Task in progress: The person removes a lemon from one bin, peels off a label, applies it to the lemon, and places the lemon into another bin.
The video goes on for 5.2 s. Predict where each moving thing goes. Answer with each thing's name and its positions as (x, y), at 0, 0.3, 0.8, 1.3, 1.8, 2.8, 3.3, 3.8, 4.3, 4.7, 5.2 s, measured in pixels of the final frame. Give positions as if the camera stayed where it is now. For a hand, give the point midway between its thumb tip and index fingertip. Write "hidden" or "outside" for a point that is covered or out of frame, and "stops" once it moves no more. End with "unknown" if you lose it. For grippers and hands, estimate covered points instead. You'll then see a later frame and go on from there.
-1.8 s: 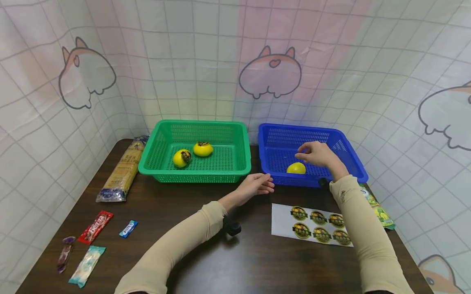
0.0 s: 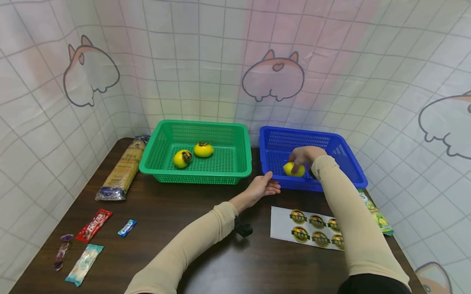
yellow lemon: (294, 169) (294, 162) (287, 167) (268, 193) (255, 199) (256, 203) (255, 202) (255, 202) (256, 202) (255, 206) (256, 207)
round black and gold label sticker: (300, 234) (300, 234) (300, 234) (300, 234) (300, 234) hidden hidden (297, 232) (298, 233) (298, 231) (271, 210)
left hand: (274, 177) (274, 177) (273, 182) (267, 188) (256, 192) (255, 195) (254, 194) (254, 195) (255, 196) stops
right hand: (288, 166) (288, 160) (281, 166) (264, 190) (276, 213) (285, 228) (284, 227) (293, 227) (294, 228) (294, 224) (273, 204)

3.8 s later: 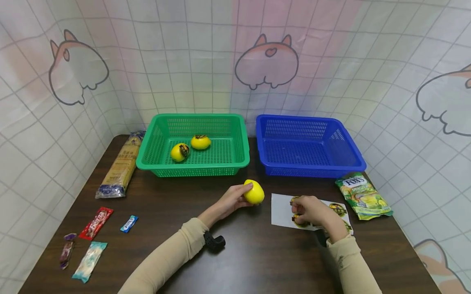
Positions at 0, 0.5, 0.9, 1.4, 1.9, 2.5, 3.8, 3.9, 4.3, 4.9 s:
yellow lemon: (254, 192) (254, 193) (255, 196) (255, 198) (256, 206) (257, 208) (259, 202) stops
round black and gold label sticker: (297, 220) (298, 220) (297, 219) (270, 199) (258, 203) (261, 207) (259, 200) stops
left hand: (253, 185) (254, 186) (254, 188) (255, 188) (256, 193) (260, 197) (257, 192) stops
right hand: (292, 215) (294, 215) (294, 212) (271, 193) (256, 195) (258, 196) (258, 191) stops

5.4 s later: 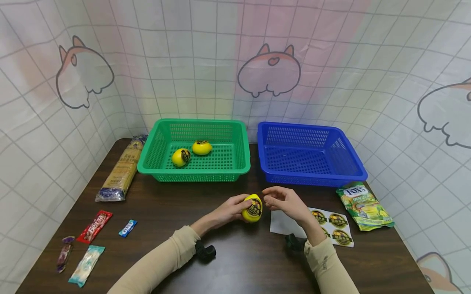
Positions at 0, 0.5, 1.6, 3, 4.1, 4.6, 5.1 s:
yellow lemon: (252, 208) (246, 199) (229, 138) (207, 142) (212, 155) stops
round black and gold label sticker: (254, 207) (248, 196) (231, 132) (214, 140) (216, 155) stops
left hand: (253, 199) (248, 189) (228, 130) (210, 136) (212, 150) (213, 140) (213, 138)
right hand: (262, 194) (259, 185) (245, 166) (244, 160) stops

